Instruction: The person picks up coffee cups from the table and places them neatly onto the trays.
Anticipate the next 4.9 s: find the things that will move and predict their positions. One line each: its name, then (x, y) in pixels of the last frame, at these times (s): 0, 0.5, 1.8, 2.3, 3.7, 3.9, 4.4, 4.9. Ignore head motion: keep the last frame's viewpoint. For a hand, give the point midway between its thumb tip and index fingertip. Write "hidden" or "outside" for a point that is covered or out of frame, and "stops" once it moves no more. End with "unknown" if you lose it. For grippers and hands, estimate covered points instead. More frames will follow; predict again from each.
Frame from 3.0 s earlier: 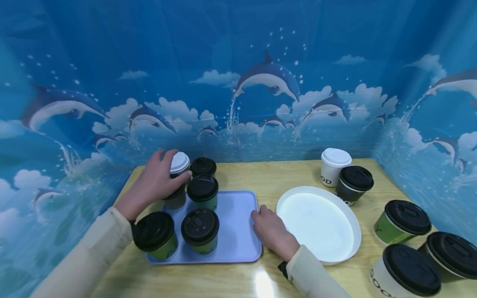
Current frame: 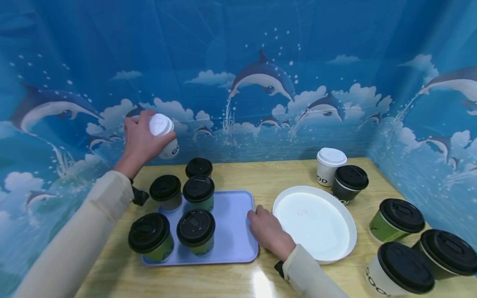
white coffee cup with white lid: (164, 135) (197, 138) (230, 172) (233, 176) (234, 182) (234, 184) (234, 186) (235, 190)
left hand: (163, 123) (199, 125) (237, 162) (240, 167) (241, 173) (242, 175) (240, 177) (242, 180)

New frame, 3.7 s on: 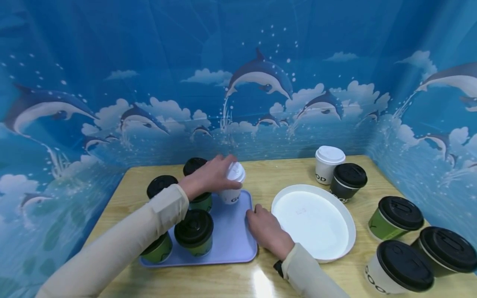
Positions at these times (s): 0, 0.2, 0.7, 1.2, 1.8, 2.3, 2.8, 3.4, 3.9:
white coffee cup with white lid: (232, 181) (232, 184) (232, 186) stops
left hand: (239, 172) (240, 175) (238, 176) (240, 179) (239, 183) (238, 185) (239, 181) (209, 144) (198, 150)

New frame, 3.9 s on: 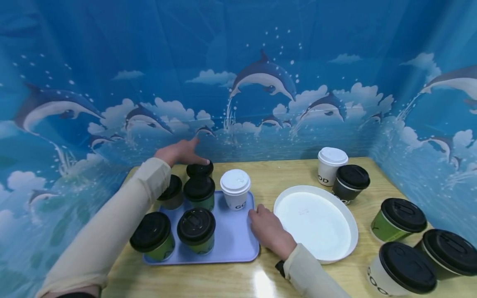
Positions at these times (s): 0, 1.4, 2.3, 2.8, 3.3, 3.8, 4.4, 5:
brown coffee cup with black lid: (200, 169) (202, 168) (203, 168) (204, 147) (210, 150) (228, 205) (235, 212) (237, 221)
left hand: (202, 150) (205, 164) (205, 162) (206, 139) (210, 140) (231, 192) (239, 204) (242, 214)

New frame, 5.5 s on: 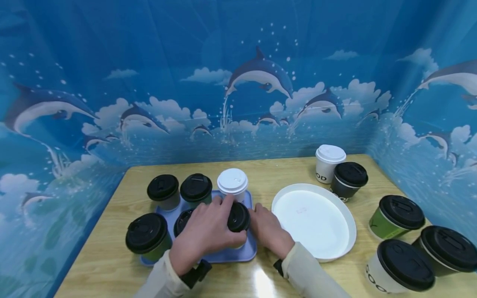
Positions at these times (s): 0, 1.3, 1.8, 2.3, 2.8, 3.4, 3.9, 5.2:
white coffee cup with black lid: (397, 270) (397, 270) (397, 270) (397, 270) (397, 270) (397, 270) (401, 268) (381, 241)
left hand: (240, 215) (241, 221) (242, 223) (250, 216) (291, 222) (283, 221) (276, 223) (275, 224)
right hand: (248, 220) (249, 221) (249, 222) (257, 205) (348, 212) (404, 248) (392, 250) (365, 223)

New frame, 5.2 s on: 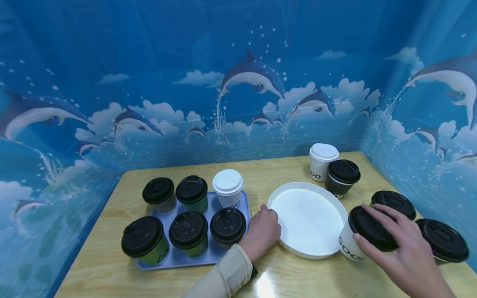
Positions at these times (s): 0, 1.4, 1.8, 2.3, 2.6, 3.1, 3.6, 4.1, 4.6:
white coffee cup with black lid: (365, 233) (319, 208) (314, 203) (310, 193) (309, 190) (307, 188) stops
right hand: (357, 219) (312, 200) (308, 194) (305, 184) (304, 180) (302, 177) (300, 175) (307, 179) (376, 186)

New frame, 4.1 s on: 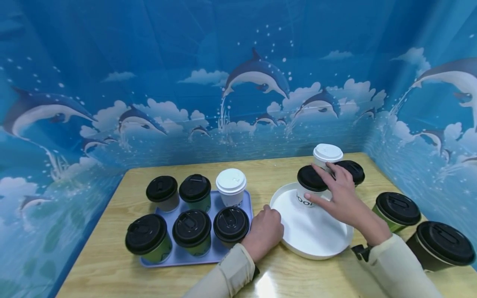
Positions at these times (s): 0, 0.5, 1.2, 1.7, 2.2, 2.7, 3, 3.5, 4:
green coffee cup with black lid: (394, 214) (394, 214) (394, 214) (387, 215) (385, 214) (376, 206) (372, 203) (359, 205) (350, 208)
right hand: (311, 180) (381, 187) (398, 216) (387, 202) (385, 202) (377, 194) (372, 192) (357, 197) (347, 200)

